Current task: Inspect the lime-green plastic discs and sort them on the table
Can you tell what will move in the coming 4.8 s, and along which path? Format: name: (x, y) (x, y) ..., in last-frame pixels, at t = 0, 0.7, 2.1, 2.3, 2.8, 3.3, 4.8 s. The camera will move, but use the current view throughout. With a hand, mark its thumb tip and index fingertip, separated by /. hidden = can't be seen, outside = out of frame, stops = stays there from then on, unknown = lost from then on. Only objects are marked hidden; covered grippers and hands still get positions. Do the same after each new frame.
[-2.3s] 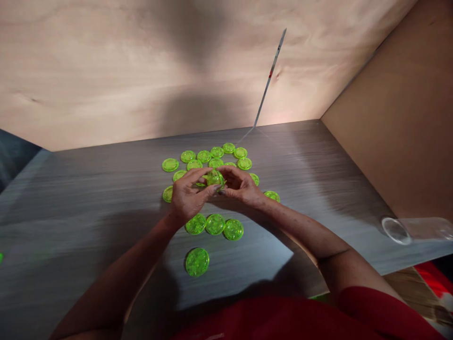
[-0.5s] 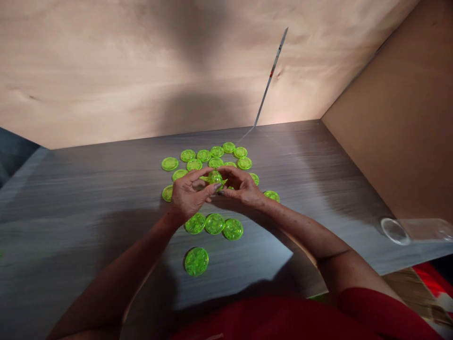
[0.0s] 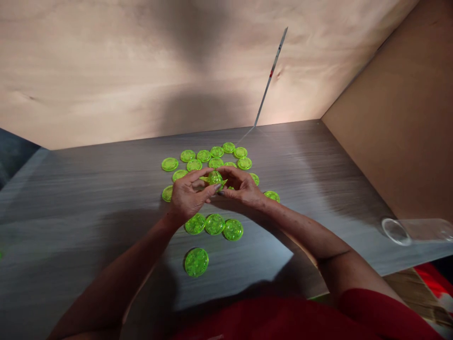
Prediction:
left hand: (221, 186)/(216, 172) (221, 186)/(215, 172) (226, 190)/(218, 174) (227, 191)/(220, 175) (229, 192)/(221, 176) (228, 193)/(221, 176) (216, 186)/(214, 176)
right hand: (214, 194)/(214, 174) (216, 195)/(214, 174) (216, 197)/(214, 177) (216, 197)/(215, 177) (215, 199)/(216, 178) (215, 199)/(216, 178) (216, 191)/(219, 185)

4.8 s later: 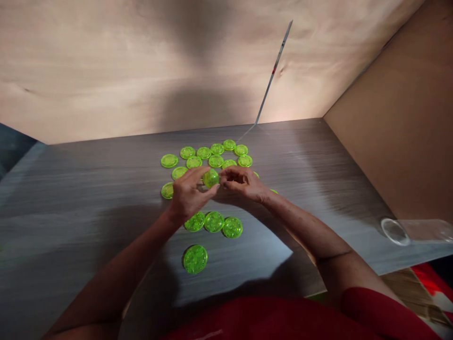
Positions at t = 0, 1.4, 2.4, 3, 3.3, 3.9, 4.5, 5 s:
lime-green plastic disc: (211, 178) (218, 177) (223, 186) (222, 181) (222, 182) (220, 182) (218, 182) (217, 179)
left hand: (215, 183)/(214, 173) (222, 182)/(221, 178) (224, 191)/(227, 182) (221, 185)/(224, 180) (220, 187)/(221, 182) (220, 190)/(222, 179) (221, 195)/(222, 175) (219, 188)/(221, 172)
right hand: (216, 189)/(219, 183) (216, 187)/(219, 185) (217, 196)/(219, 193) (218, 192)/(216, 189) (217, 189)/(218, 181) (219, 189)/(223, 185) (218, 187)/(218, 178) (213, 191)/(214, 175)

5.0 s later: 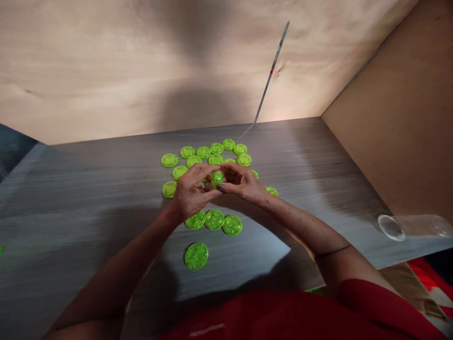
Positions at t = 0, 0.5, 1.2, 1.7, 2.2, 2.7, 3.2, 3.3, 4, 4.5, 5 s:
lime-green plastic disc: (217, 178) (221, 183) (212, 173) (206, 168) (215, 174) (218, 177) (217, 180) (218, 180) (216, 179) (227, 183) (223, 178)
left hand: (219, 186)/(221, 171) (216, 189)/(224, 176) (219, 181)/(214, 164) (207, 175)/(210, 155) (222, 186)/(218, 164) (222, 189)/(221, 170) (219, 190)/(222, 169) (219, 190)/(222, 170) (215, 186)/(222, 171) (217, 194)/(226, 178) (219, 185)/(224, 176)
right hand: (213, 189)/(214, 174) (211, 189)/(230, 193) (227, 165)/(223, 172) (256, 136)/(220, 151) (219, 180)/(218, 164) (217, 187)/(214, 171) (216, 190)/(214, 174) (216, 191)/(214, 174) (213, 187)/(216, 177) (219, 185)/(228, 190) (216, 181)/(229, 187)

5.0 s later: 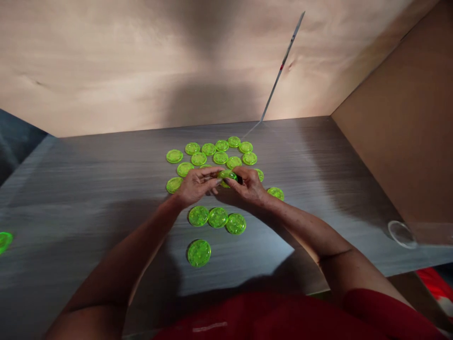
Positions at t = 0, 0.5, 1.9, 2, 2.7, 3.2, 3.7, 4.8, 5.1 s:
lime-green plastic disc: (227, 176) (225, 177) (217, 183) (217, 185) (218, 187) (220, 183) stops
lime-green plastic disc: (198, 215) (198, 215) (189, 220) (194, 222) (192, 203) (182, 211) (175, 216) stops
lime-green plastic disc: (217, 217) (217, 217) (217, 217) (217, 217) (217, 217) (217, 217) (213, 206) (195, 190) (192, 189)
left hand: (224, 183)/(228, 173) (225, 180)/(227, 176) (191, 202)/(190, 191) (185, 197)/(190, 186) (201, 195)/(194, 182) (198, 199)/(195, 187) (219, 208)/(216, 195) (204, 188)/(196, 183) (199, 187)/(193, 183)
right hand: (221, 178)/(233, 185) (219, 180)/(232, 188) (211, 182)/(222, 189) (211, 183)/(222, 189) (213, 188)/(221, 191) (215, 184)/(220, 188) stops

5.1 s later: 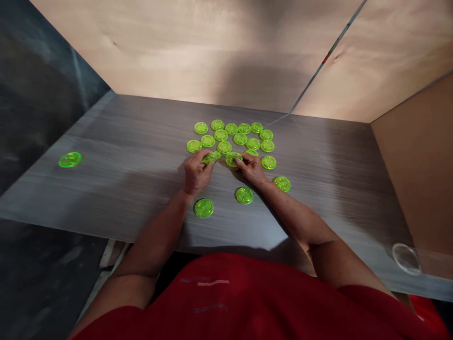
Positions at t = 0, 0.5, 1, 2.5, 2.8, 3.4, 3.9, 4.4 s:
lime-green plastic disc: (234, 160) (233, 162) (236, 157) (226, 167) (226, 167) (227, 164) (223, 166) (224, 167)
right hand: (229, 158)/(232, 163) (228, 160)/(236, 168) (236, 152)/(237, 162) (224, 169)/(226, 170) (223, 171)/(226, 171) (225, 168)/(226, 165) (226, 171)/(223, 163) (225, 171)/(221, 166)

